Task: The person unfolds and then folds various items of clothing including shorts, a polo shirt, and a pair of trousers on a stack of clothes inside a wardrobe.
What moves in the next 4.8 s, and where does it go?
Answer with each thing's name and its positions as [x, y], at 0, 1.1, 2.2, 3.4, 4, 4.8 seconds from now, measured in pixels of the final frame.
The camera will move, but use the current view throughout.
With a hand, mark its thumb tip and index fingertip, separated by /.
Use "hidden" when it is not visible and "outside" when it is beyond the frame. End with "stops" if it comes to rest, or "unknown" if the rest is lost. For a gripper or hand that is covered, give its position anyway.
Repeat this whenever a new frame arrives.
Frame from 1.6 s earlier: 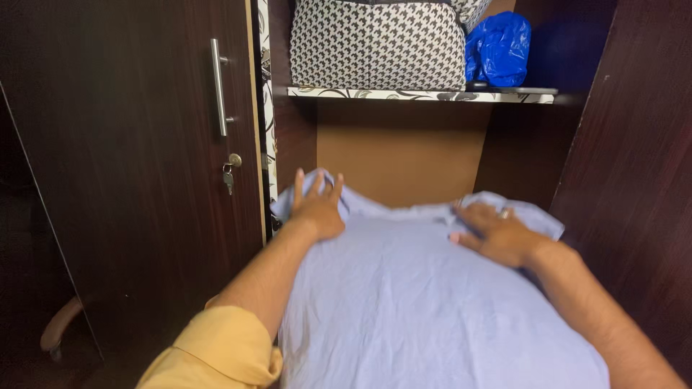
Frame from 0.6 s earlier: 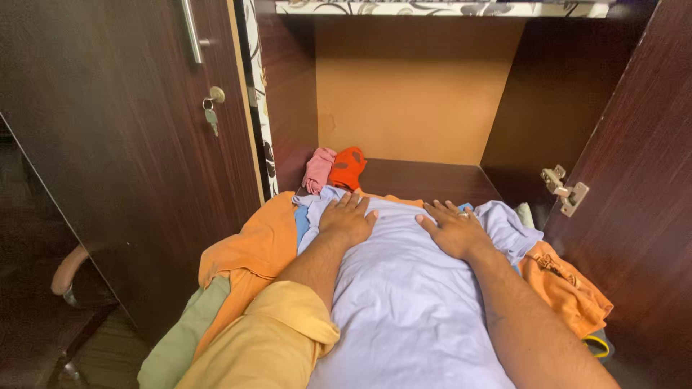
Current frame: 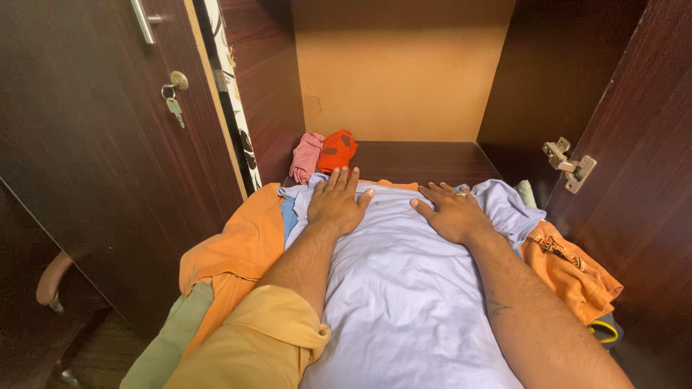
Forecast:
left hand: [372, 190]/[356, 164] [371, 195]/[355, 180] unknown

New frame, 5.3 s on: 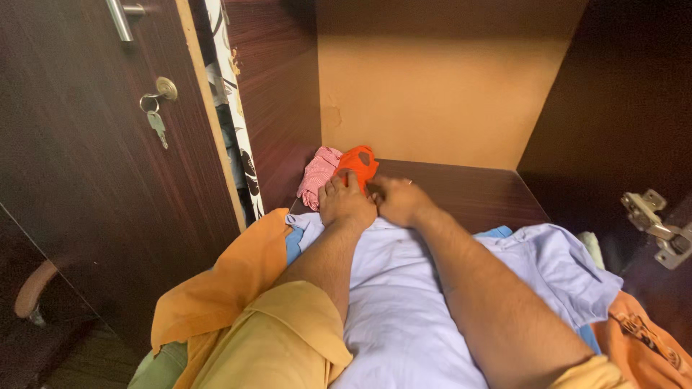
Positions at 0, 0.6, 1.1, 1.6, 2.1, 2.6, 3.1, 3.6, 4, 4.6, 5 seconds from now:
red polka-dot shorts: [358, 169] [398, 212] [392, 203] [409, 200] [420, 210] [412, 198] [409, 205] [419, 213] [412, 212] [399, 210] [410, 212]
left hand: [368, 196]/[353, 175] [360, 185]/[366, 175] [343, 183]/[346, 179] [359, 173]/[372, 165] [374, 207]/[387, 169] [368, 172]/[368, 187] [340, 162]/[344, 169] [380, 205]/[374, 166] [380, 177]/[379, 192] [358, 171]/[358, 177] [361, 171]/[360, 185]
right hand: [387, 204]/[382, 195] [443, 192]/[456, 168] [420, 224]/[426, 180] [470, 179]/[460, 179] [481, 178]/[463, 184] [443, 199]/[450, 177] [444, 194]/[448, 180] [469, 180]/[461, 177] [458, 185]/[447, 180] [423, 213]/[423, 194] [454, 189]/[446, 183]

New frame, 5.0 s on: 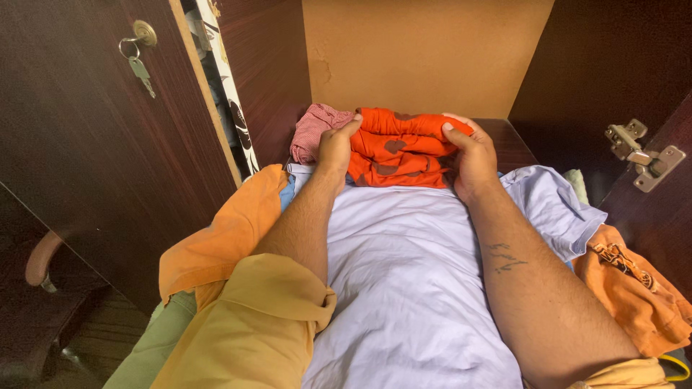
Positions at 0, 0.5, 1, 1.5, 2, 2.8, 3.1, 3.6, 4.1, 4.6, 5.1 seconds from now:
red polka-dot shorts: [402, 149] [409, 154] [395, 153] [383, 155] [376, 157] [413, 161] [410, 163] [410, 166] [412, 141] [412, 147] [408, 136]
left hand: [353, 113]/[353, 130] [374, 153]/[377, 118] [367, 115]/[364, 136] [346, 111]/[360, 120] [340, 110]/[351, 128] [385, 122]/[377, 126] [404, 139]/[395, 145] [403, 153]/[397, 149] [374, 131]/[365, 131] [334, 110]/[328, 105] [359, 129]/[338, 80]
right hand: [446, 126]/[439, 120] [458, 119]/[448, 115] [431, 144]/[431, 127] [414, 166]/[408, 127] [402, 159]/[401, 141] [442, 126]/[445, 121] [415, 145]/[421, 136] [410, 153]/[414, 141] [482, 109]/[482, 112] [503, 113]/[505, 108] [498, 112]/[500, 102]

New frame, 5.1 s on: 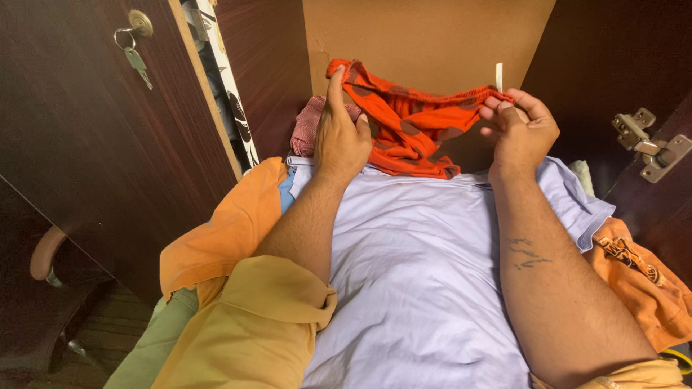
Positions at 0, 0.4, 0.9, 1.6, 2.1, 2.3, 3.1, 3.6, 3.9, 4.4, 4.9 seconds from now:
red polka-dot shorts: [411, 128] [411, 123] [413, 129] [412, 137] [411, 124] [414, 124] [413, 123] [417, 124] [440, 105] [519, 14] hidden
left hand: [361, 121]/[339, 71] [364, 120]/[336, 66] [344, 105]/[337, 78] [341, 109]/[346, 105] [356, 123]/[340, 75] [366, 121]/[343, 71] [369, 126]/[343, 73] [376, 115]/[340, 69] [371, 71]/[326, 7] outside unknown
right hand: [504, 103]/[506, 92] [471, 118]/[513, 68] [469, 119]/[515, 68] [467, 121]/[513, 74] [461, 123]/[508, 71] [460, 123]/[510, 70] [451, 127]/[506, 73] [455, 116]/[513, 69] [533, 77]/[604, 10] outside unknown

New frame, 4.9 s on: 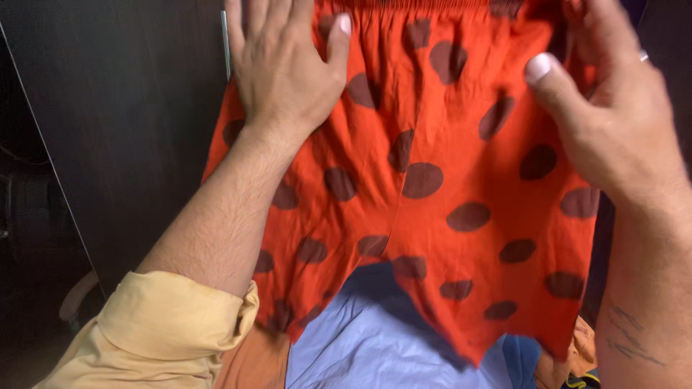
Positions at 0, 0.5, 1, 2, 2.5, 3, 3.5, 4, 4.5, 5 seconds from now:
red polka-dot shorts: [416, 173] [382, 289] [380, 289] [374, 288] stops
left hand: [345, 22]/outside [363, 241]/[345, 216] [375, 232]/[367, 211] [366, 237]/[360, 218] stops
right hand: [528, 66]/outside [435, 278]/[453, 246] [399, 243]/[415, 224] [398, 248]/[411, 232] [397, 248]/[411, 233] unknown

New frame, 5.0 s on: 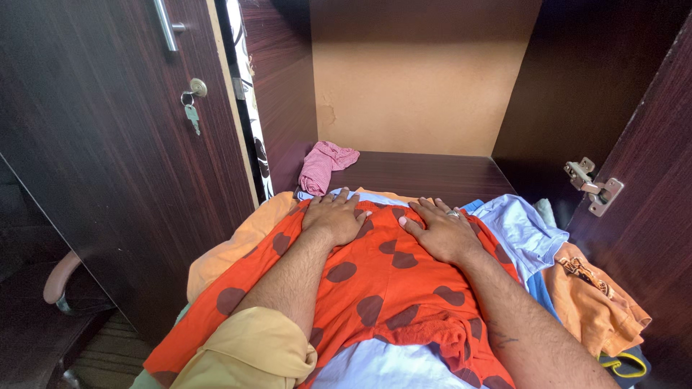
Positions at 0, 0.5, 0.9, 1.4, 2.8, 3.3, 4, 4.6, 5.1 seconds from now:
pink checked shorts: [323, 165] [323, 165] [323, 165] [325, 159] [368, 174] [367, 171] [375, 171] [377, 177] [383, 179]
left hand: [365, 213]/[356, 193] [365, 213]/[355, 194] [367, 209]/[352, 192] [323, 175]/[304, 160] [358, 173]/[361, 152] [325, 143]/[328, 152] [346, 159]/[340, 148] [332, 153]/[338, 149] [340, 157]/[345, 155]
right hand: [402, 222]/[415, 202] [403, 223]/[415, 203] [380, 204]/[395, 193] [336, 193]/[328, 180] [394, 185]/[398, 154] [403, 158]/[409, 147] [421, 166]/[416, 146] [423, 169]/[419, 142] [430, 146]/[420, 153]

